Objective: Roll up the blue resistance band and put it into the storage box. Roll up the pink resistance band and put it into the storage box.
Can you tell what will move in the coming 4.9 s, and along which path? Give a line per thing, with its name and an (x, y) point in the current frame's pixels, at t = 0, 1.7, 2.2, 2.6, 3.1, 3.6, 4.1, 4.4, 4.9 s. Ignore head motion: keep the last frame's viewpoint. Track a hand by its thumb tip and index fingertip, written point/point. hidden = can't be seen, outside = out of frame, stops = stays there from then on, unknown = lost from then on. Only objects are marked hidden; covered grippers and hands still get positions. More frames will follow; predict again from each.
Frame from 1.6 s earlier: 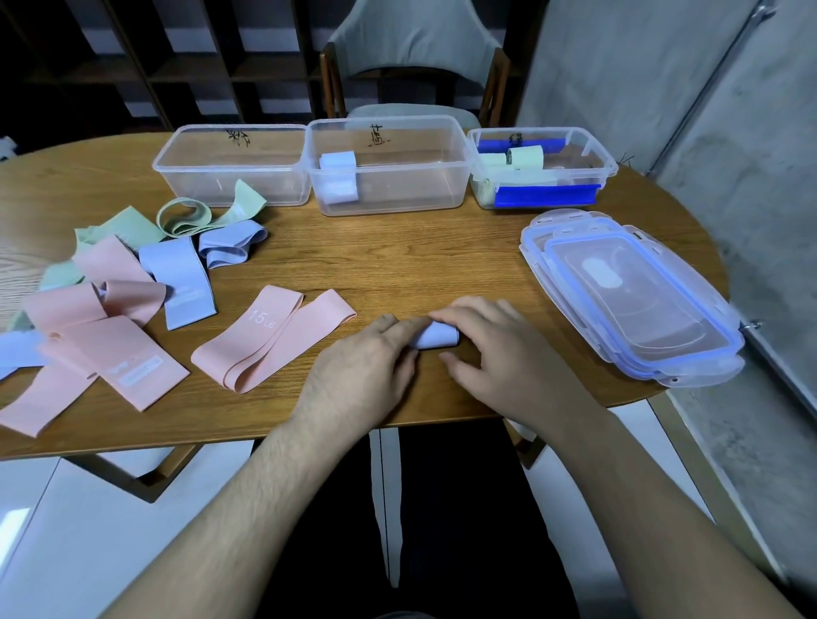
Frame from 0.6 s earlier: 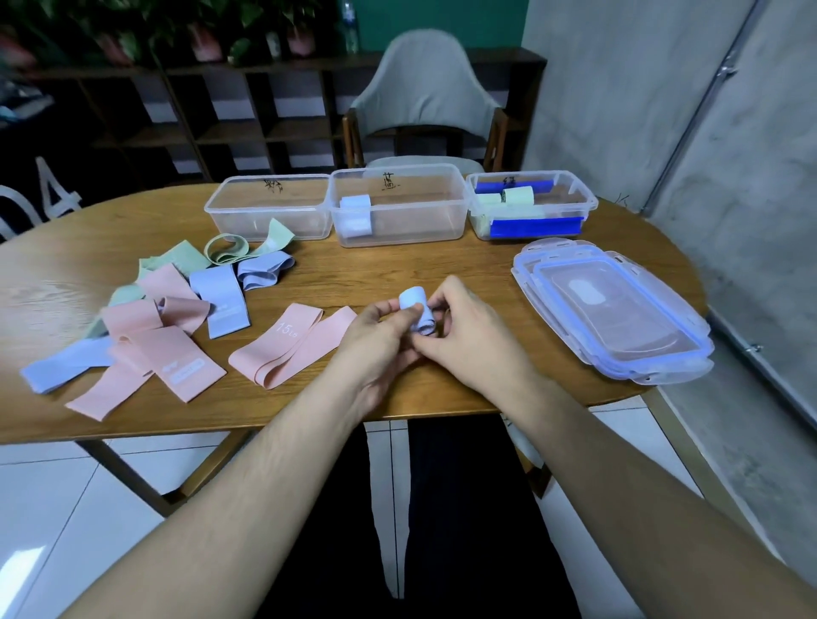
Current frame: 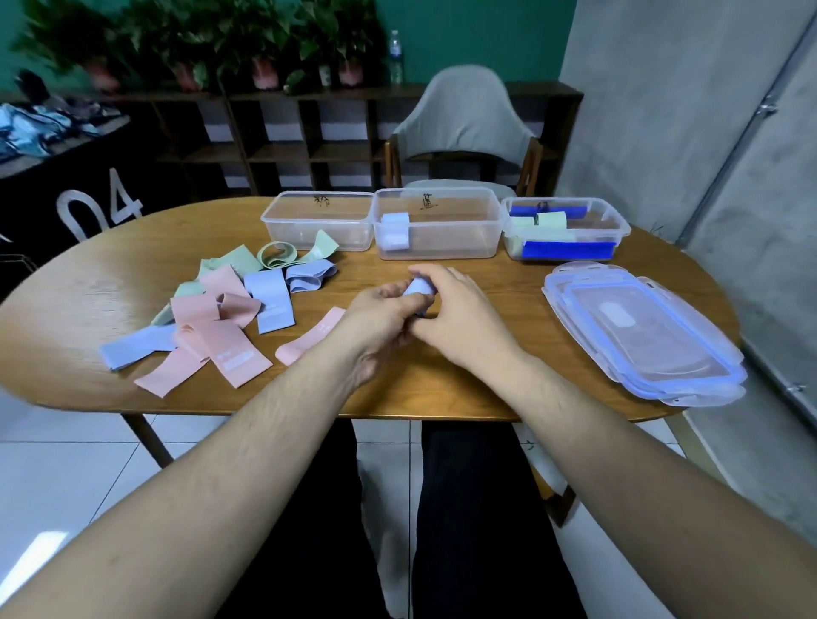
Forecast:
rolled blue resistance band: (419, 290) (404, 230) (398, 243) stops
pink 15 lb resistance band: (310, 338) (310, 338) (310, 338) (310, 338) (310, 338) (310, 338) (310, 338) (352, 341) (377, 326)
left hand: (429, 300)/(433, 289) (395, 227)/(397, 224) (397, 231)/(398, 226) unknown
right hand: (413, 319)/(410, 266) (415, 231)/(411, 228) (411, 247)/(408, 238) (403, 240)/(406, 238) (420, 202)/(422, 207) (431, 230)/(430, 238) (410, 307)/(409, 314) (412, 323)/(409, 330) (414, 316)/(414, 322)

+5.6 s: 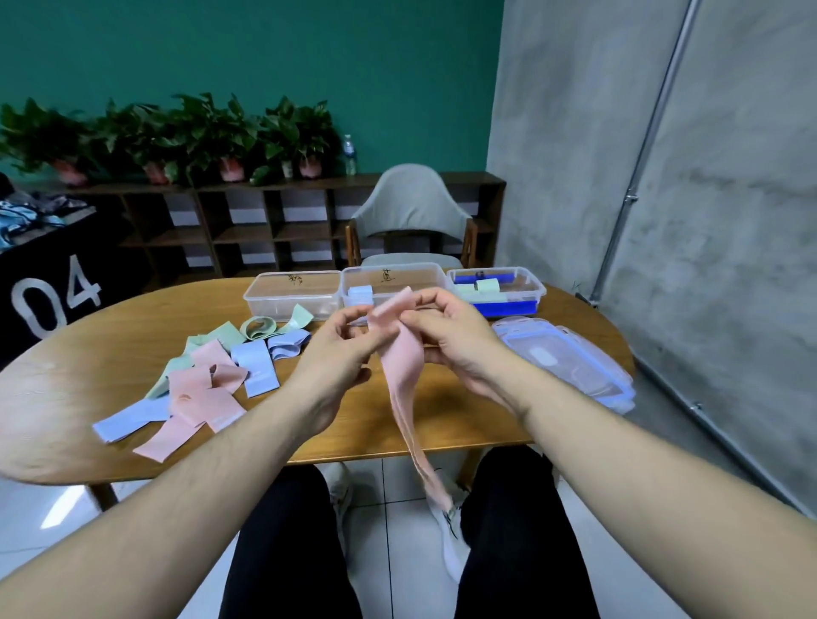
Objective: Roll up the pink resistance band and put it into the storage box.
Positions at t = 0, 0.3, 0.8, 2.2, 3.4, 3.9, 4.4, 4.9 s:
left hand: (393, 328)/(384, 310) (395, 325)/(400, 328) (400, 319)/(399, 308) (415, 416)/(416, 404) (411, 433)/(416, 423) (409, 437)/(420, 430) (413, 429)/(421, 423) (413, 426)/(420, 423)
right hand: (400, 317)/(401, 307) (408, 316)/(408, 310) (411, 332)/(407, 339) (432, 420)/(424, 401) (431, 432)/(428, 427) (434, 435)/(429, 434) (432, 433)/(422, 421) (429, 434)/(430, 433)

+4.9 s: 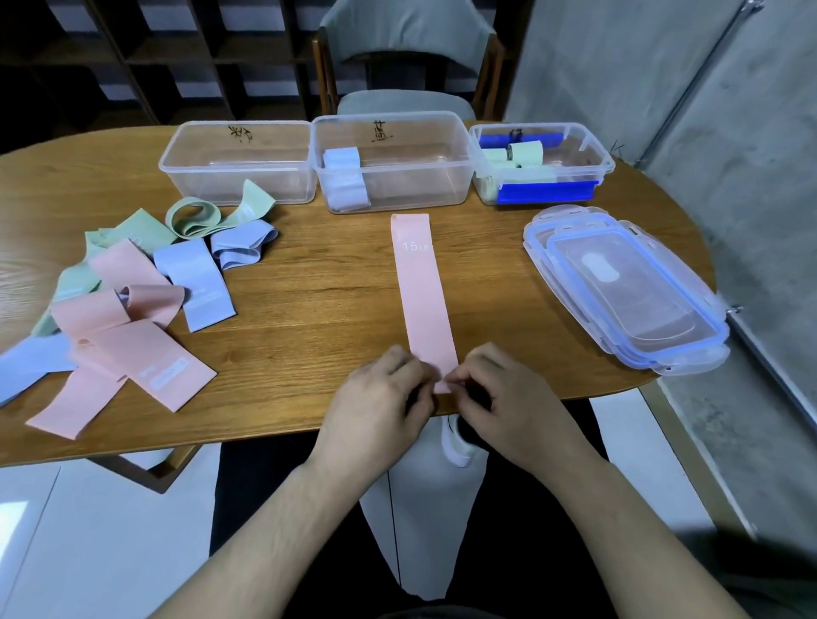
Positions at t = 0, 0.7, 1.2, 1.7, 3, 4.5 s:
left hand: (430, 387)/(438, 377) (430, 380)/(435, 371) (426, 373)/(436, 356) (424, 379)/(428, 361) (427, 367)/(434, 350) (423, 347)/(426, 334)
right hand: (450, 390)/(451, 389) (454, 378)/(445, 369) (452, 372)/(445, 367) (459, 373)/(449, 361) (457, 365)/(450, 350) (448, 352)/(446, 340)

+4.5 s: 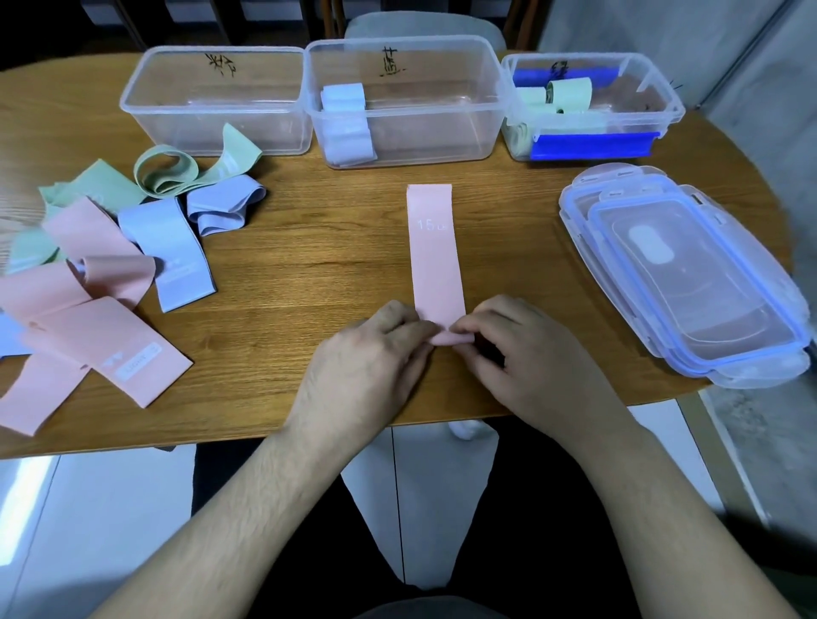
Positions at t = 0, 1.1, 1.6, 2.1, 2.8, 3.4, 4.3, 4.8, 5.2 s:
pink 15 lb resistance band: (437, 271) (442, 300) (441, 295) (441, 290) (441, 284) (436, 315) stops
left hand: (432, 342)/(437, 324) (426, 377)/(441, 354) (425, 366)/(441, 345) (431, 356)/(445, 330) (434, 343)/(442, 316) (434, 376)/(442, 354) (425, 379)/(438, 351) (423, 366)/(440, 345) (423, 367)/(437, 343)
right hand: (462, 346)/(460, 332) (469, 379)/(460, 355) (469, 369)/(459, 349) (467, 362)/(445, 341) (464, 346)/(455, 321) (464, 370)/(455, 350) (463, 382)/(454, 360) (462, 375)/(451, 352) (460, 366)/(449, 345)

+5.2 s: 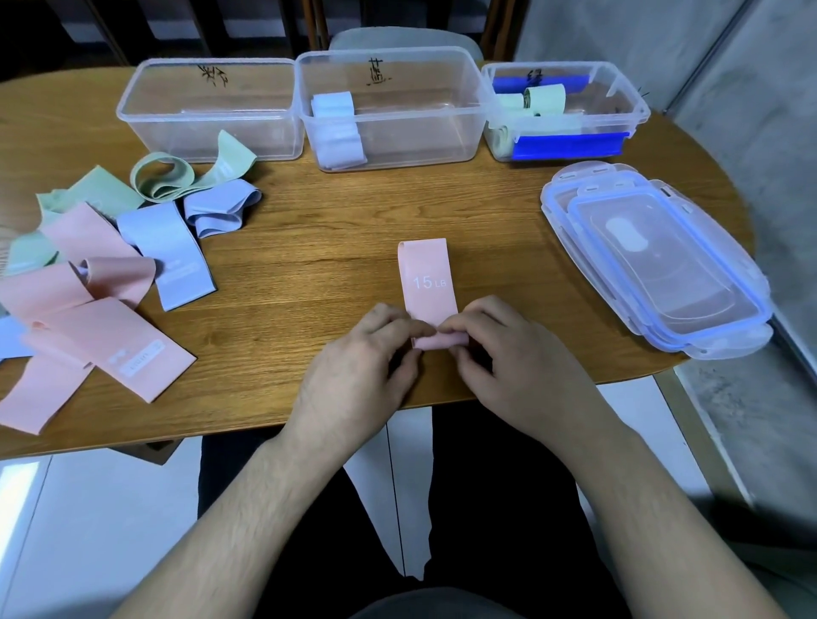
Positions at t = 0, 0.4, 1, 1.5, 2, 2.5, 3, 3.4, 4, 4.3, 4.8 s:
pink 15 lb resistance band: (430, 304) (430, 301) (429, 300) (429, 295) (430, 306) (435, 342) (434, 338) (434, 332) (433, 326) (433, 323) (433, 316)
left hand: (421, 352)/(433, 329) (420, 342)/(433, 319) (426, 342)/(432, 320) (427, 326)/(424, 305) (435, 337)/(432, 318) (435, 381)/(433, 356) (436, 374)/(435, 344) (434, 361)/(435, 339) (420, 354)/(429, 328) (424, 351)/(427, 323) (425, 342)/(426, 313)
right hand: (456, 351)/(444, 331) (455, 347)/(449, 329) (455, 341)/(447, 318) (454, 334)/(444, 307) (449, 338)/(444, 318) (455, 379)/(446, 356) (450, 373)/(444, 349) (445, 366)/(442, 335) (448, 360)/(439, 327) (450, 347)/(441, 326) (446, 342)/(441, 317)

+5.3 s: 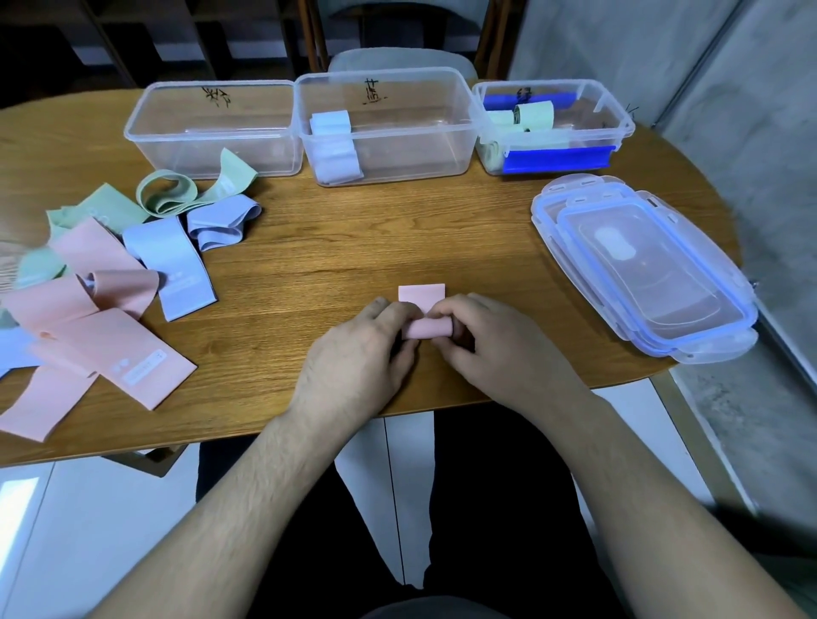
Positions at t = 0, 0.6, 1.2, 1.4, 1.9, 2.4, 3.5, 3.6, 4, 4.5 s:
pink 15 lb resistance band: (425, 322) (437, 367) (435, 358) (435, 355) (436, 347) (437, 338) (436, 313) (434, 312) (422, 284) (342, 258)
left hand: (421, 337)/(418, 315) (427, 388)/(432, 360) (419, 381)/(427, 351) (419, 372)/(426, 346) (419, 364)/(426, 342) (418, 362)/(430, 330) (424, 337)/(428, 282) (425, 331)/(427, 279) (419, 291)/(422, 281) (351, 255)/(361, 248)
right hand: (436, 338)/(429, 318) (451, 388)/(441, 362) (448, 377)/(441, 354) (444, 375)/(442, 341) (445, 364)/(439, 338) (445, 349)/(435, 327) (444, 329)/(435, 301) (441, 326)/(435, 299) (420, 308)/(444, 285) (336, 289)/(334, 229)

